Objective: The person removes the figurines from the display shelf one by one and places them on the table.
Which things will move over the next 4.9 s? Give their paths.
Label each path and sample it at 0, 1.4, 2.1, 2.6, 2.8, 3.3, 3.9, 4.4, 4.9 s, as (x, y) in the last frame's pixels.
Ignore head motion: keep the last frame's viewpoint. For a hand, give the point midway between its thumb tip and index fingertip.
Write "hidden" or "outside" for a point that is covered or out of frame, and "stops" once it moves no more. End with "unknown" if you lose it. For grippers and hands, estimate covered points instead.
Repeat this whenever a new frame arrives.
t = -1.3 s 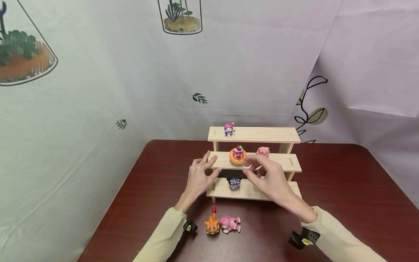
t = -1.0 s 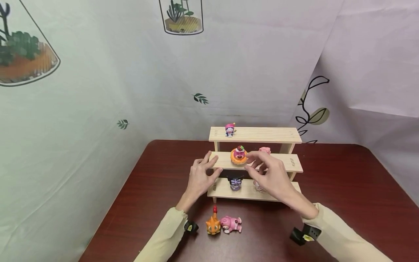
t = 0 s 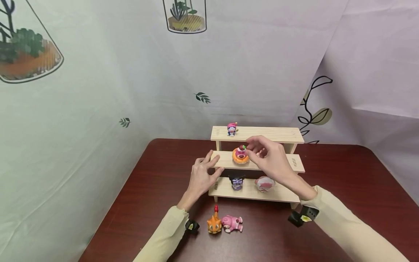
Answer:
right hand: (245, 148) (244, 131) (240, 128) (237, 127) (236, 127) (235, 127) (231, 126) stops

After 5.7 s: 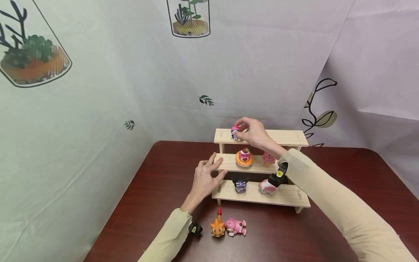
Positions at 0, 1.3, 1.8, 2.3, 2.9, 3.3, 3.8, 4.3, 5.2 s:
small white figurine with pink hat: (236, 132) (239, 132) (240, 134) (240, 137) (242, 141) (244, 145) (246, 149) (247, 153) (247, 160)
right hand: (233, 131) (235, 131) (237, 133) (237, 135) (239, 140) (242, 144) (243, 148) (244, 153) (245, 160)

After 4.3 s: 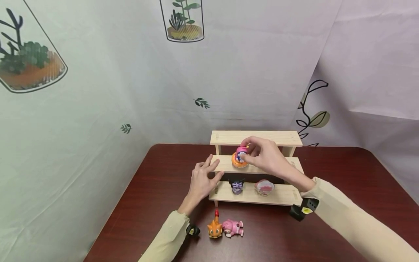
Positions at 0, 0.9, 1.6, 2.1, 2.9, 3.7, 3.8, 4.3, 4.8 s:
small white figurine with pink hat: (242, 154) (242, 161) (243, 167) (244, 171) (244, 176) (245, 184) (245, 185) (245, 189) (246, 193)
right hand: (239, 154) (240, 160) (241, 167) (241, 171) (240, 178) (241, 186) (241, 188) (242, 192) (243, 196)

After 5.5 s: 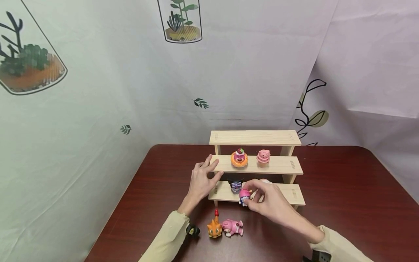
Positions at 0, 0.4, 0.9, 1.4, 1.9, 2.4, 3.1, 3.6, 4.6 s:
small white figurine with pink hat: (245, 197) (246, 200) (246, 203) (247, 206) (249, 208) (249, 211) (250, 216) (250, 220) (250, 224)
right hand: (241, 198) (242, 202) (243, 206) (244, 209) (245, 211) (245, 215) (247, 220) (247, 223) (246, 228)

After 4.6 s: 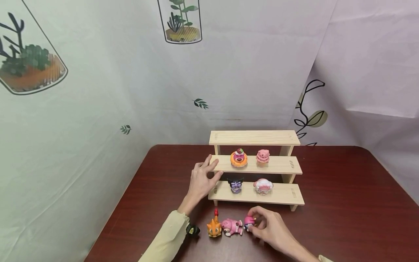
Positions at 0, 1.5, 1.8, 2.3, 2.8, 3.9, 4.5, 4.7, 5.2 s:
right hand: (246, 227) (246, 230) (248, 231) (254, 227) (259, 222) (273, 183) (271, 172) (271, 171) (268, 165)

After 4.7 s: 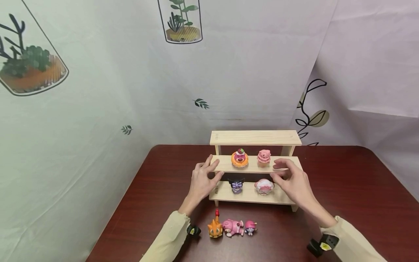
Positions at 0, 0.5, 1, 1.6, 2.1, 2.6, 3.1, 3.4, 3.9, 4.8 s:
pink cupcake-shaped figurine: (264, 158) (264, 158) (264, 158) (264, 158) (264, 157) (264, 158) (264, 158) (264, 158) (264, 160) (265, 168)
right hand: (272, 171) (269, 165) (267, 161) (264, 160) (263, 159) (263, 159) (263, 159) (263, 160) (264, 162) (262, 170)

